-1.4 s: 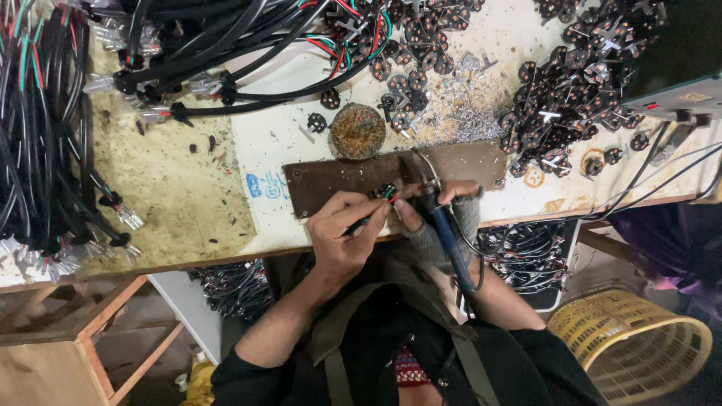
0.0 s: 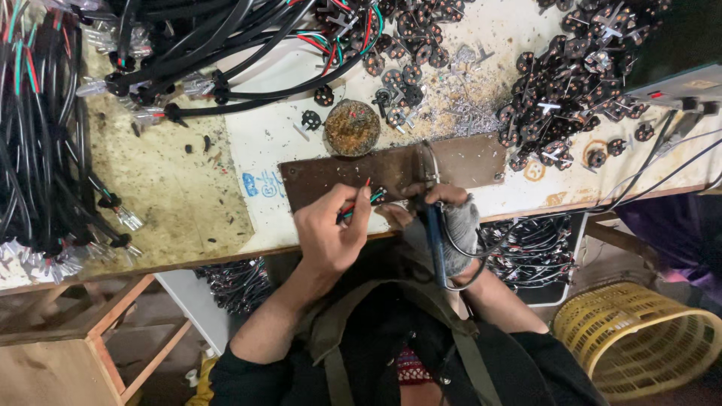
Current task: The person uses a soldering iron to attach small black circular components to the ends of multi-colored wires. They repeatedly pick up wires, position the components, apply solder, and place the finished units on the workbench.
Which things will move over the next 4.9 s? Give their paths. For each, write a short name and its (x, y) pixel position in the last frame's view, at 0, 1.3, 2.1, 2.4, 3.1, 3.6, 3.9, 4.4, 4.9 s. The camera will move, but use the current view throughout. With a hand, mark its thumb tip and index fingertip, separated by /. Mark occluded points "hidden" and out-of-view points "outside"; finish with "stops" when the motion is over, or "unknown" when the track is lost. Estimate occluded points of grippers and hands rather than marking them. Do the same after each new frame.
blue-handled soldering iron: (435, 221) (433, 252) (430, 253) (440, 244) (438, 251) (441, 248) (448, 244) (453, 238) (513, 126)
black cable with colored wires: (347, 214) (367, 207) stops
left hand: (367, 190)/(361, 202) (385, 199)/(375, 204) stops
right hand: (392, 211)/(428, 196) (417, 227)/(429, 222) (421, 231)/(428, 230) (424, 224)/(431, 221) (425, 227)/(434, 223) (426, 225)/(436, 223) (429, 228)/(437, 217) (430, 222)/(442, 215) (509, 99)/(522, 90)

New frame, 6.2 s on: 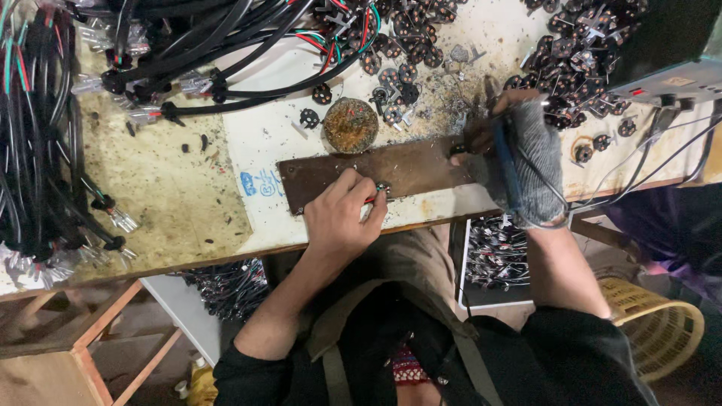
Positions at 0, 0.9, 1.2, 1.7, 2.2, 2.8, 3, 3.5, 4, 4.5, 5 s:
blue-handled soldering iron: (502, 147) (445, 200) (446, 203) (440, 205) (453, 214) (458, 201) (459, 197) (451, 195) (458, 190) (453, 194) (455, 204)
black cable with colored wires: hidden hidden hidden hidden hidden (379, 220) (376, 218) (366, 209) (362, 211) (365, 212) (320, 174)
small black circular component: (458, 149) (400, 182) (403, 183) (403, 182) (395, 185) stops
left hand: (383, 195)/(369, 203) (380, 197)/(362, 192) (377, 200)/(362, 185) (176, 112)/(60, 58) (21, 166)/(16, 161) (393, 230)/(380, 224) (395, 208)/(389, 202) (391, 194)/(386, 190) (393, 201)/(382, 191) (396, 199)/(387, 196) (345, 156)/(332, 150)
right hand: (460, 154)/(491, 122) (403, 192)/(442, 171) (408, 195)/(439, 174) (399, 196)/(433, 173) (428, 193)/(444, 177) (411, 198)/(453, 173) (410, 197)/(452, 174) (407, 189)/(446, 169) (411, 185)/(452, 163) (410, 188)/(450, 167) (418, 200)/(449, 182)

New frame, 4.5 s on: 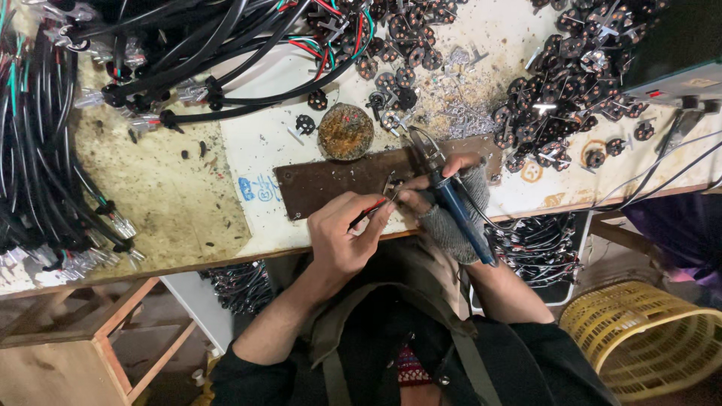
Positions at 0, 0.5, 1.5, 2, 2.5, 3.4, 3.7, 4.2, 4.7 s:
blue-handled soldering iron: (450, 198) (452, 208) (432, 251) (432, 251) (436, 248) (453, 246) (450, 242) (456, 242) (425, 236)
black cable with colored wires: (361, 218) (314, 182) (365, 200) stops
small black circular component: (395, 186) (395, 186) (395, 186) (395, 186) (395, 186) (395, 186) (395, 186) (395, 186) (385, 197)
left hand: (390, 205)/(382, 202) (338, 163)/(325, 158) (386, 201)/(377, 195) (387, 202)/(378, 194) (387, 202)/(378, 197) stops
right hand: (407, 193)/(447, 171) (414, 206)/(445, 186) (420, 229)/(431, 235) (414, 231)/(424, 232) (420, 226)/(431, 225) (431, 219)/(443, 213) (428, 224)/(439, 218) (434, 220)/(448, 215) (415, 233)/(399, 223)

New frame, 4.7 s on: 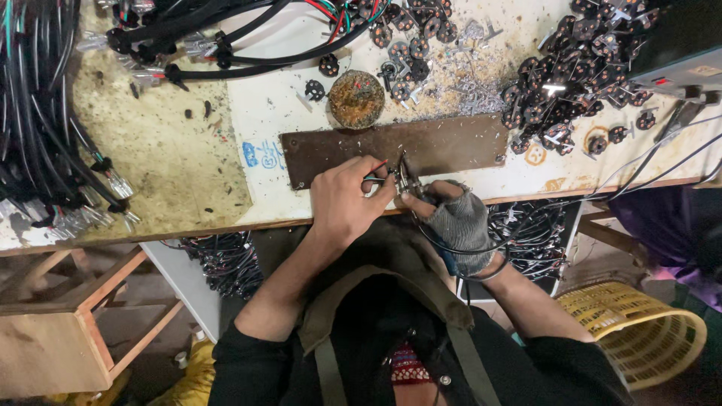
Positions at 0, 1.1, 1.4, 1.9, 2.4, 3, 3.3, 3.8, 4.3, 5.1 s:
blue-handled soldering iron: (429, 217) (444, 187) (446, 188) (441, 187) (446, 188) (446, 192) (440, 207) (434, 203) (446, 227) (446, 230)
black cable with colored wires: (371, 177) (368, 183) (364, 189) (355, 191) (359, 195) (332, 158) (357, 181) (370, 188) (376, 184) (377, 182)
small black circular component: (393, 173) (395, 173) (395, 173) (390, 167) (388, 181) (358, 145) (384, 164) (392, 178) stops
left hand: (390, 179)/(381, 177) (388, 184)/(379, 174) (385, 181)/(379, 174) (379, 180)/(375, 171) (378, 178)/(375, 176) (350, 136)/(339, 153) (370, 168)/(369, 168) (389, 191)/(383, 190) (389, 182)/(376, 185) (389, 178)/(376, 185)
right hand: (418, 214)/(403, 201) (397, 175)/(440, 160) (402, 184)/(443, 167) (399, 171)/(438, 158) (398, 177)/(441, 156) (401, 182)/(445, 167) (392, 195)/(417, 176) (401, 196)/(429, 176) (427, 203)/(438, 197) (425, 202)/(430, 208)

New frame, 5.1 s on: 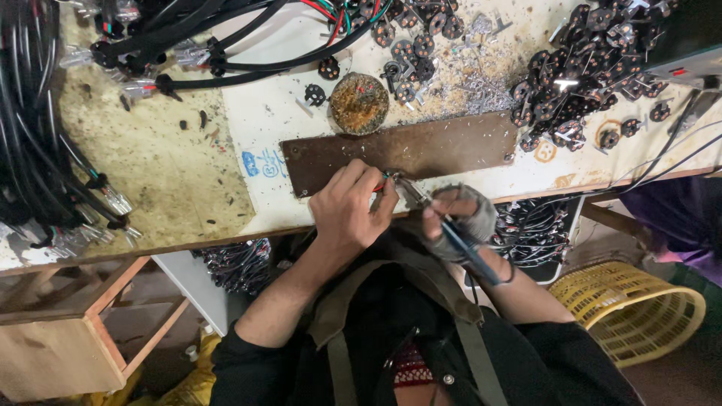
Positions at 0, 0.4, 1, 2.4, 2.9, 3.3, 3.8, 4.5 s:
blue-handled soldering iron: (449, 231) (449, 228) (439, 235) (576, 34) (521, 132) (513, 163) (492, 163) (445, 208)
small black circular component: hidden hidden hidden hidden hidden (469, 165) (462, 126) hidden
right hand: (427, 203)/(432, 208) (431, 207)/(435, 209) (422, 223)/(430, 219) (546, 0)/outside (483, 102)/(526, 98) (504, 138)/(503, 137) (469, 124)/(495, 122) (433, 182)/(442, 173)

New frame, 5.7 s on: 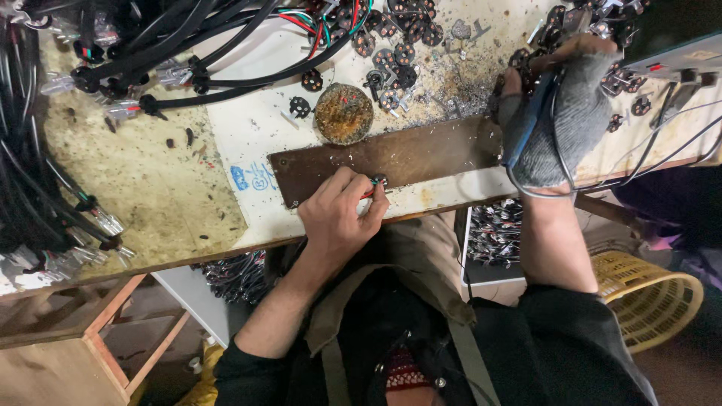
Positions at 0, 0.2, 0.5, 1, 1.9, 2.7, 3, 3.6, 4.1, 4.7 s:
blue-handled soldering iron: (538, 101) (536, 138) (506, 191) (478, 191) (585, 153) (493, 152) (464, 178) (490, 146) (426, 199) (426, 204)
small black circular component: hidden hidden hidden hidden hidden hidden hidden (451, 134) (394, 184) (385, 184)
left hand: (380, 185)/(367, 197) (379, 186)/(366, 198) (381, 186)/(368, 198) (378, 187)/(365, 197) (379, 183)/(366, 195) (378, 180)/(366, 194) (377, 183)/(366, 194) (379, 183)/(365, 192) (374, 190)/(356, 193) (94, 144)/outside
right hand: (521, 69)/(580, 51) (509, 100)/(555, 102) (458, 175)/(506, 166) (435, 179)/(477, 156) (558, 104)/(614, 103) (456, 142)/(486, 112) (465, 160)/(462, 141) (446, 141)/(491, 110) (388, 185)/(422, 167) (380, 184)/(418, 170)

